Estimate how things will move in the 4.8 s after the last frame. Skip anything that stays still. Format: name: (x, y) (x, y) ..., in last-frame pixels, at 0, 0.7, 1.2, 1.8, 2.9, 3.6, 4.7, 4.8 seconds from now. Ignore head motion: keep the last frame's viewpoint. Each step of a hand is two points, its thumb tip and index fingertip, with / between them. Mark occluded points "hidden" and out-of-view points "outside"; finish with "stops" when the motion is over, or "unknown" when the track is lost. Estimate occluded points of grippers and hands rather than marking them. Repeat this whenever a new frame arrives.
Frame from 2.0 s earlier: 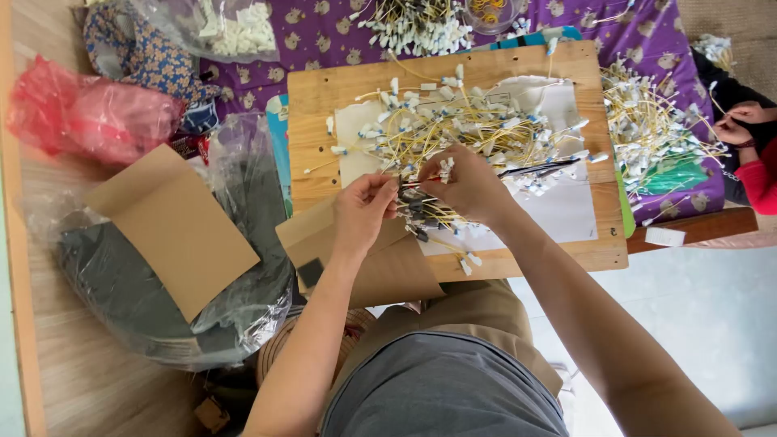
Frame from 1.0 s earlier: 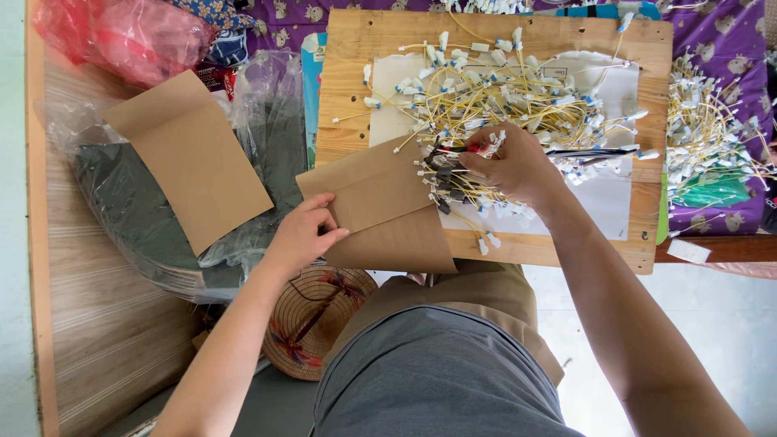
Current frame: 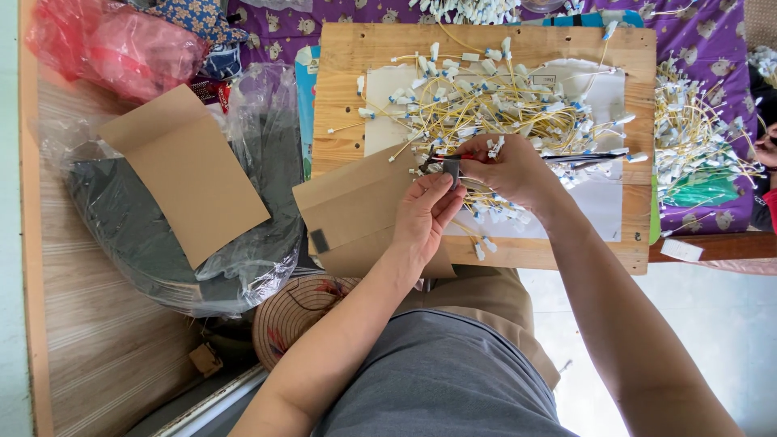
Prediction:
small bunch of yellow wires: (494, 148) (490, 150) (507, 157) (504, 161) (516, 170) (515, 206) (499, 151) (487, 151)
small dark foam piece: (450, 171) (456, 169) (468, 154) (477, 189) (458, 176) hidden hidden hidden
left hand: (451, 176)/(445, 178) (451, 169)/(446, 187) (413, 136)/(451, 156) (443, 186)/(450, 164) (443, 187)/(439, 130) (461, 196)/(462, 180) (429, 148)/(430, 144) (428, 155)/(428, 148)
right hand: (457, 168)/(456, 161) (463, 166)/(461, 151) (477, 172)/(480, 162) (469, 178)/(472, 179) (470, 185)/(468, 182) (494, 172)/(476, 186) (455, 155)/(456, 152) (452, 159)/(455, 152)

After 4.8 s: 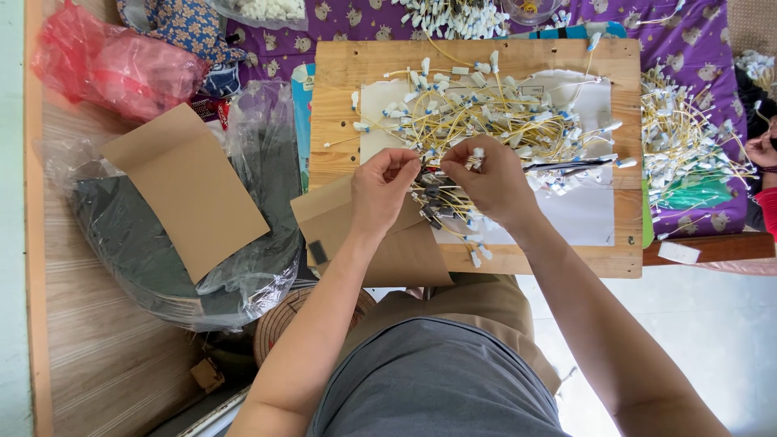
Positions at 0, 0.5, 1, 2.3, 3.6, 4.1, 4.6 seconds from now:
small bunch of yellow wires: (476, 160) (472, 159) (482, 160) (483, 162) (496, 205) (502, 188) (498, 191)
small dark foam piece: (318, 252) (322, 255) (327, 257) (442, 188) (435, 197) (437, 209) hidden
left hand: (418, 165)/(418, 159) (325, 256)/(318, 235) (331, 274)/(321, 265) (445, 170)/(439, 181) (409, 174)/(427, 153) (444, 221)/(444, 155) (441, 220)/(449, 175)
right hand: (442, 169)/(445, 162) (447, 168)/(451, 163) (451, 177)/(453, 170) (456, 181)/(451, 170) (458, 205)/(452, 203) (455, 214)/(456, 210) (455, 220)/(459, 220)

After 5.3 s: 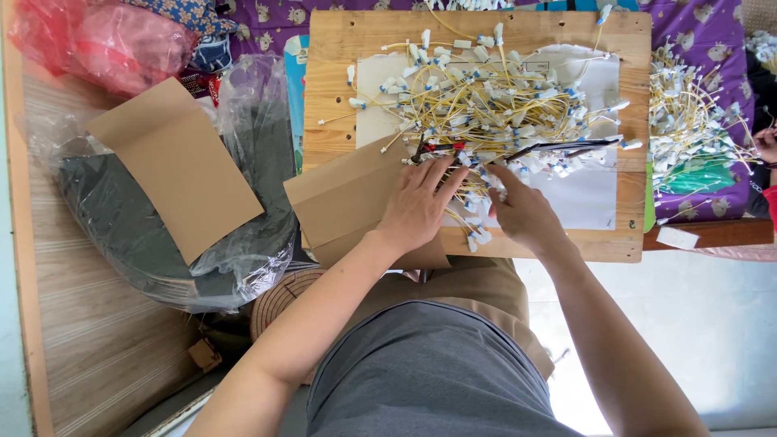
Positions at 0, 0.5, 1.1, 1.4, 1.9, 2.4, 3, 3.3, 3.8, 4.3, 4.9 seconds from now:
folded brown backing paper: (358, 204) (358, 204) (358, 204) (358, 204) (358, 204) (358, 204) (377, 217) (305, 186) (160, 218) stops
dark scored foam sheet: hidden hidden hidden hidden hidden hidden hidden hidden (275, 177) (316, 171) (254, 212)
small bunch of yellow wires: (498, 192) (533, 199) (581, 241) (556, 208) (556, 213) (569, 229) (558, 204) (538, 179) (523, 167) (528, 172) (525, 195)
bundle of foam-wrapped wires: (467, 197) (481, 194) (507, 213) (412, 31) outside outside stops
left hand: (438, 199)/(467, 169) (459, 195)/(462, 185) (478, 215)/(475, 202) (416, 80)/(412, 78) outside outside (341, 210)/(317, 182) (243, 216)/(236, 215) (247, 232)/(247, 226) (328, 261)/(316, 240) (226, 243)/(229, 243)
right hand: (491, 190)/(488, 170) (519, 197)/(511, 192) (533, 201)/(542, 179) (523, 176)/(536, 177) (521, 197)/(527, 187) (516, 205)/(525, 208) (521, 178)/(533, 188) (527, 176)/(555, 174) (520, 172)/(536, 163) (523, 173)/(536, 170) (499, 196)/(499, 204)

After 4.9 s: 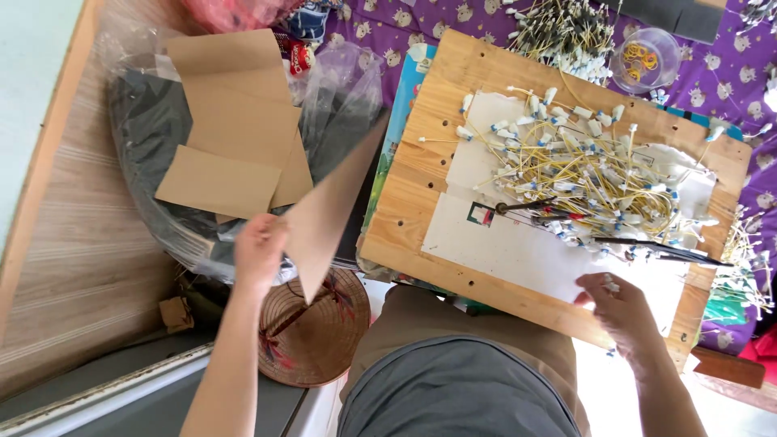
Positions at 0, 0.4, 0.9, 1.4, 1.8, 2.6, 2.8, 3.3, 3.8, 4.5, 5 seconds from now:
dark scored foam sheet: (330, 206) (402, 253) (425, 258) (501, 242) (533, 311) (364, 281) (399, 270) (398, 263) (404, 257) (436, 244) (436, 244)
small bunch of yellow wires: (611, 288) (483, 264) (536, 256) (674, 216) (738, 267) (652, 298) (633, 318) (613, 287) (638, 265) (650, 280) (607, 264)
yellow wire with white connectors: (444, 138) (444, 138) (444, 138) (444, 138) (444, 138) (444, 138) (444, 138) (485, 129) (555, 151) stops
left hand: (289, 227)/(290, 227) (504, 381)/(492, 365) (327, 174)/(292, 110) (389, 181)/(351, 52) (360, 197)/(346, 181) (430, 135)/(434, 129) (449, 172)/(448, 170) (472, 146)/(465, 142) (486, 213)/(492, 181) (487, 177)/(488, 174) (621, 236)/(617, 237)
right hand: (583, 279)/(576, 285) (437, 255)/(434, 243) (480, 266)/(478, 253) (594, 200)/(596, 192) (636, 221)/(670, 243) (646, 295)/(636, 253) (638, 287)/(618, 254) (620, 245)/(603, 221) (608, 229)/(595, 220) (619, 254)/(606, 253) (600, 234)/(584, 224)

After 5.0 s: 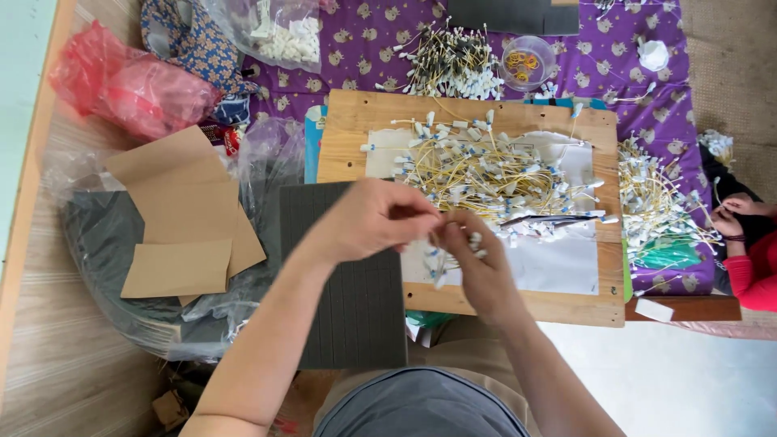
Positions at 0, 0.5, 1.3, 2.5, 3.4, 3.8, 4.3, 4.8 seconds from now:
small bunch of yellow wires: (461, 249) (493, 260) (489, 252) (467, 261) (518, 215) (487, 198) stops
yellow wire with white connectors: (379, 151) (400, 138) (425, 158) (438, 226) hidden hidden hidden hidden
left hand: (434, 226)/(440, 227) (416, 171)/(406, 158) (417, 172)/(434, 158) (431, 233)/(436, 221) (398, 198)/(397, 176) stops
right hand: (447, 226)/(436, 221) (462, 242)/(463, 234) (469, 230)/(456, 239) (433, 236)/(431, 242) (471, 211)/(476, 210) (444, 210)/(451, 200) (446, 210)/(452, 199) (450, 188)/(454, 199)

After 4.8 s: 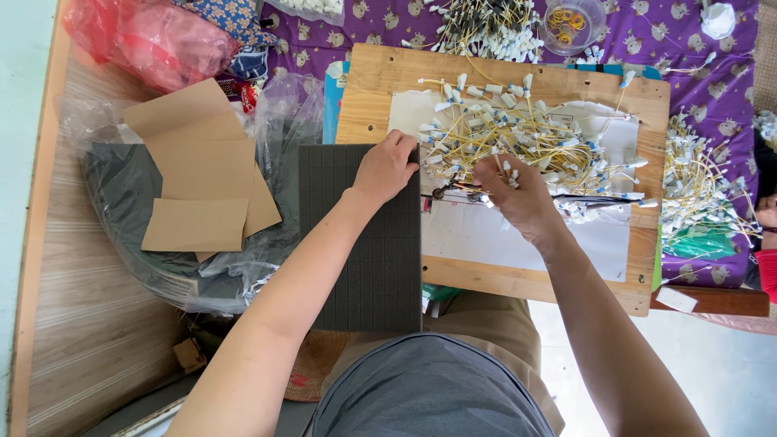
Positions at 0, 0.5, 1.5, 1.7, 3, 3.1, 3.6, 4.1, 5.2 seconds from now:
small dark foam piece: hidden hidden hidden hidden (446, 204) (471, 216) (480, 218) (486, 224) (498, 222)
left hand: (414, 168)/(412, 150) (410, 146)/(407, 146) (409, 164)/(404, 164) (407, 164)/(405, 164) (439, 207)/(433, 180) (465, 223)/(455, 195) (471, 219)/(462, 200) (477, 224)/(472, 209) (511, 237)/(482, 220)
right hand: (473, 165)/(475, 177) (468, 180)/(490, 187) (471, 185)/(494, 187) (470, 184)/(496, 187) (468, 189)/(492, 187) (467, 191)/(488, 183) (477, 190)/(495, 187) stops

